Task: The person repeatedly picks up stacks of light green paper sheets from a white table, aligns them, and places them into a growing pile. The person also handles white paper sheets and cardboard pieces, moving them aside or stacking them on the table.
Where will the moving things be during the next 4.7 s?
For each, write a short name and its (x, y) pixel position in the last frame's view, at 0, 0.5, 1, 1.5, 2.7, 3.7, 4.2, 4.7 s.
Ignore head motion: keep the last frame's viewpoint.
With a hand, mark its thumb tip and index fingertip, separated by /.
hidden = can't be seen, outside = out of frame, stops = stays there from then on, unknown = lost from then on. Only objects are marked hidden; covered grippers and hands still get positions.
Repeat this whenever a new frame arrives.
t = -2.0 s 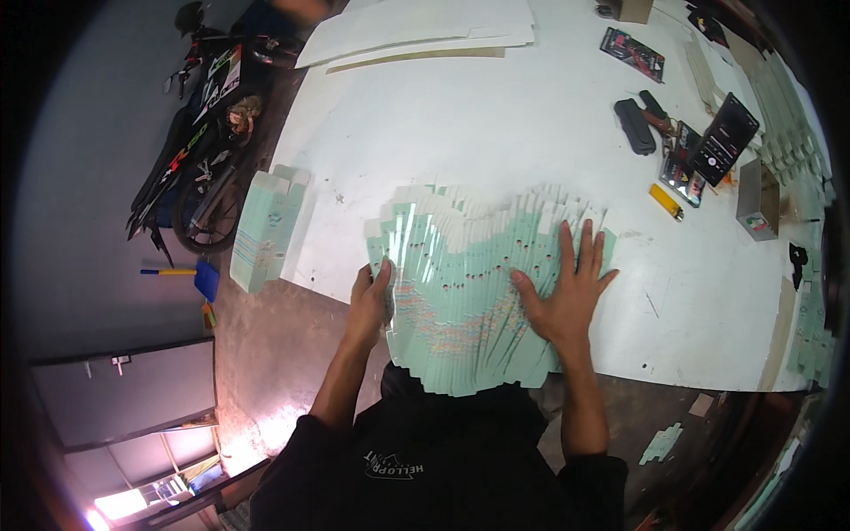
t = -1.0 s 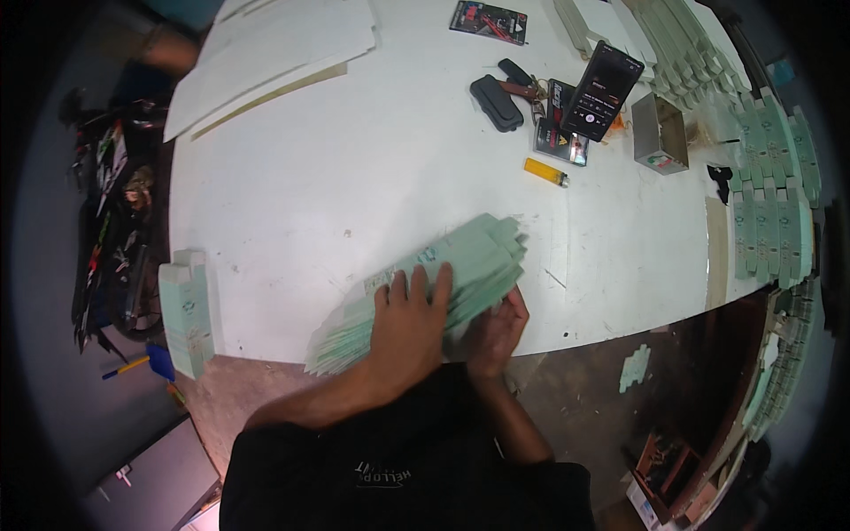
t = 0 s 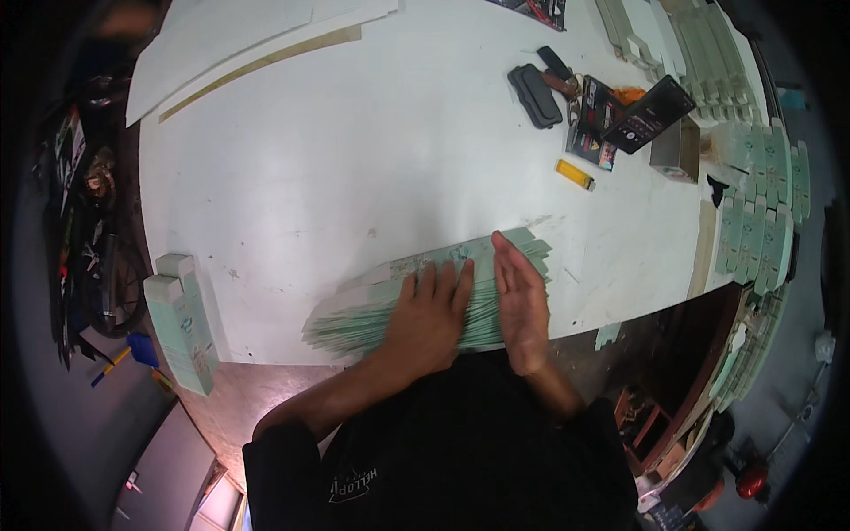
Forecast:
stack of light green carton sheets: (428, 299) (450, 304) (447, 311) (449, 312) (457, 324) (463, 319) (460, 327) (453, 330)
left hand: (448, 337)/(463, 267) (454, 334)/(475, 281) (454, 230)/(454, 259) (421, 223)/(445, 249) (348, 332)/(366, 268) (348, 344)/(356, 260) (356, 364)/(352, 284) (378, 390)/(369, 305)
right hand: (529, 343)/(514, 247) (472, 323)/(492, 266) (424, 357)/(428, 287) (415, 383)/(395, 321) (557, 323)/(538, 259) (544, 339)/(543, 263) (535, 383)/(540, 294) (512, 380)/(533, 308)

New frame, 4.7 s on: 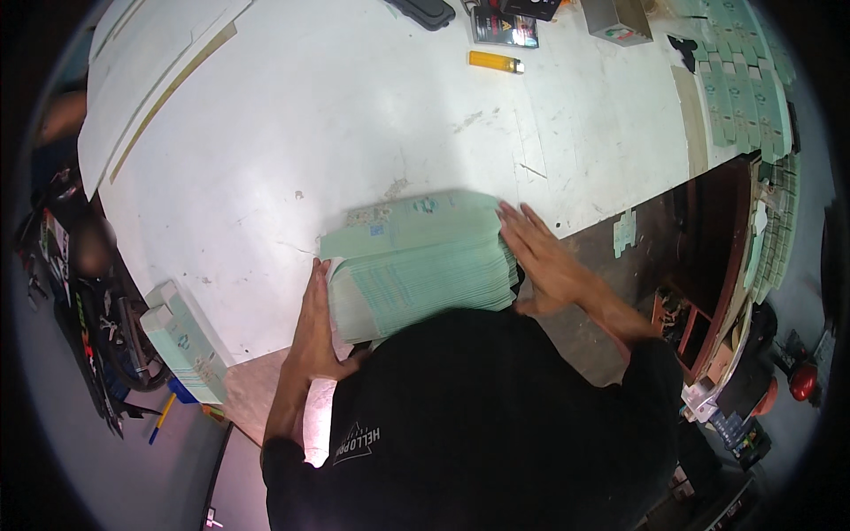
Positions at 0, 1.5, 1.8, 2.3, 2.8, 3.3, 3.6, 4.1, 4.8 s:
stack of light green carton sheets: (417, 265) (385, 209) (383, 201) (384, 197) (391, 214) (374, 197) (376, 194) (372, 186) (384, 197)
left hand: (365, 349)/(317, 264) (357, 273)/(283, 213) (354, 262)/(302, 201) (350, 247)/(304, 193) (364, 275)/(294, 204) (345, 249)/(285, 197) (348, 249)/(288, 195) (350, 233)/(293, 190) (336, 250)/(291, 186)
right hand: (507, 306)/(497, 218) (442, 231)/(468, 132) (439, 221)/(449, 126) (446, 209)/(449, 137) (457, 226)/(459, 134) (443, 214)/(440, 124) (439, 212)/(442, 120) (439, 196)/(440, 108) (449, 197)/(441, 137)

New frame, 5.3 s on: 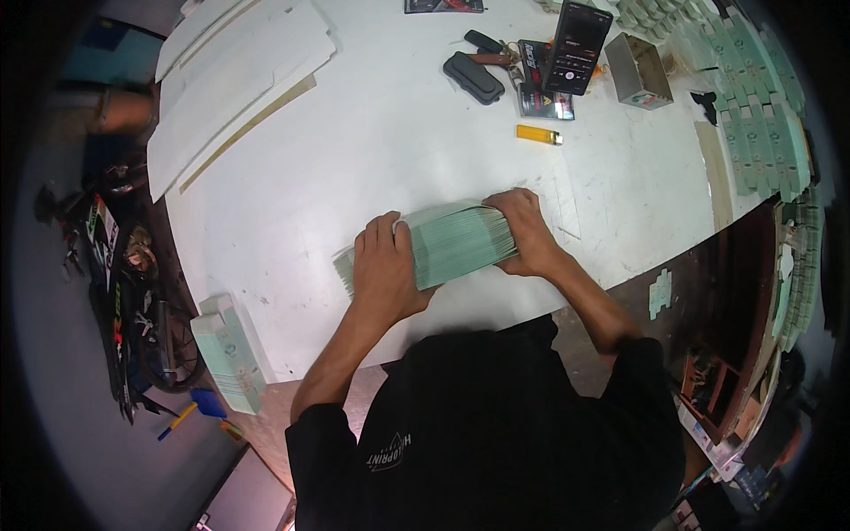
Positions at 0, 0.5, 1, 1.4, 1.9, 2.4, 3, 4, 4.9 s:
stack of light green carton sheets: (428, 248) (428, 244) (435, 238) (432, 237) (433, 241) (428, 245) (427, 245) (421, 260) (365, 278)
rubber band: hidden hidden hidden hidden hidden (561, 78) (571, 84) hidden (435, 179)
left hand: (427, 274)/(405, 218) (425, 273)/(410, 226) (423, 268)/(415, 223) (418, 271)/(402, 236) (424, 274)/(402, 230) (422, 278)/(397, 231) (423, 276)/(399, 234) (387, 296)/(393, 240) (374, 312)/(369, 246)
right hand: (492, 254)/(485, 205) (482, 319)/(488, 185) (481, 284)/(483, 218) (585, 104)/(587, 99) (575, 97)/(577, 86) (560, 77)/(567, 79) (584, 88)/(579, 85) (469, 258)/(462, 236) (447, 247)/(414, 218)

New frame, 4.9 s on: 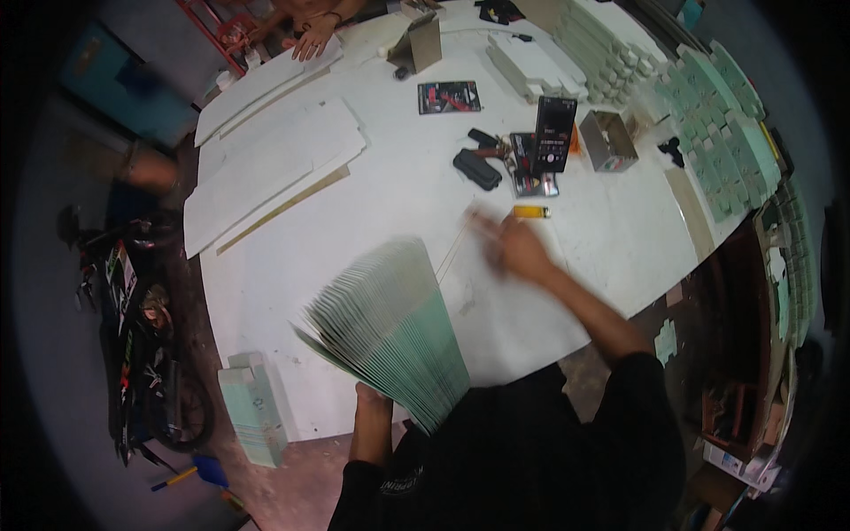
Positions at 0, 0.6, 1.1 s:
stack of light green carton sheets: (394, 339) (433, 328) (439, 317)
left hand: (403, 365)/(397, 312) (427, 379)/(418, 323) (439, 351)/(409, 311)
right hand: (463, 312)/(435, 287) (436, 264)/(432, 234) (480, 326)/(438, 225)

